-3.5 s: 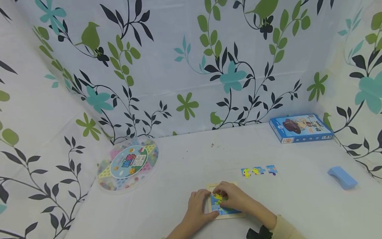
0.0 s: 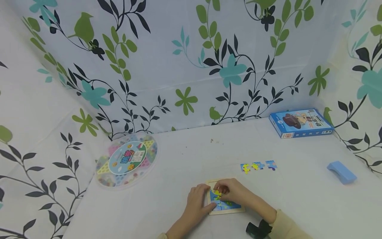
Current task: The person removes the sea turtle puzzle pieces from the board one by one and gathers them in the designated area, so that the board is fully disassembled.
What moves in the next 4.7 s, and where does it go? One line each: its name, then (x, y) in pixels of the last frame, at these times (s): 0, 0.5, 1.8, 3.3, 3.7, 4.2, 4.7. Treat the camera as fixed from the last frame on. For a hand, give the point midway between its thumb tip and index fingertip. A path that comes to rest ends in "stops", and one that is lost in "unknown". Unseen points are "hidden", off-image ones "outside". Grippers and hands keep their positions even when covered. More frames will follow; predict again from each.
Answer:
blue and yellow puzzle piece: (215, 195) (215, 195) (244, 183) (251, 182) stops
right hand: (214, 194) (213, 191) (244, 180) (251, 180) (250, 180) (249, 177) (230, 183)

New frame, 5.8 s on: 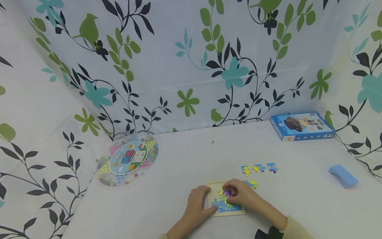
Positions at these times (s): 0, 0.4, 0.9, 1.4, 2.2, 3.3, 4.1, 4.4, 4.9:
yellow, purple and green puzzle piece: (225, 197) (225, 196) (225, 196) (226, 194) (230, 190) (266, 181) stops
right hand: (221, 194) (221, 193) (221, 193) (221, 192) (226, 187) (263, 180) (263, 181) (262, 180) (248, 180)

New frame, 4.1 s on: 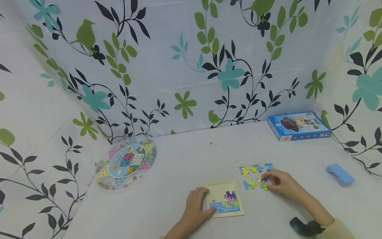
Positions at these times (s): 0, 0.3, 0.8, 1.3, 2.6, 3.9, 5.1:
right hand: (260, 181) (259, 180) (245, 181) (227, 192) (224, 196) stops

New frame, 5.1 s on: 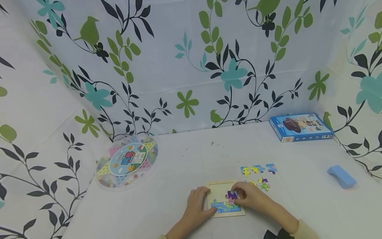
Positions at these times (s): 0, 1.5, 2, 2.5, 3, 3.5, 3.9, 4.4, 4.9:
purple and blue puzzle piece: (232, 196) (276, 182) stops
right hand: (229, 196) (273, 181) (275, 182) (276, 181) (270, 178) (252, 183) (236, 189) (234, 196) (230, 204)

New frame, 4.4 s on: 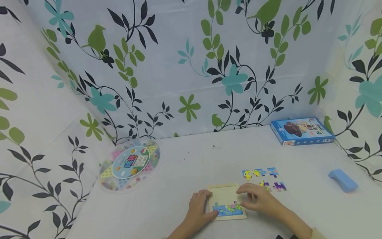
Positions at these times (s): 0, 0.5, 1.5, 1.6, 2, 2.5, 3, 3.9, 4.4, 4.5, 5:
left hand: (213, 201) (213, 201) (213, 203) (213, 202) (214, 203) (219, 207) (220, 209) stops
right hand: (236, 198) (232, 207) stops

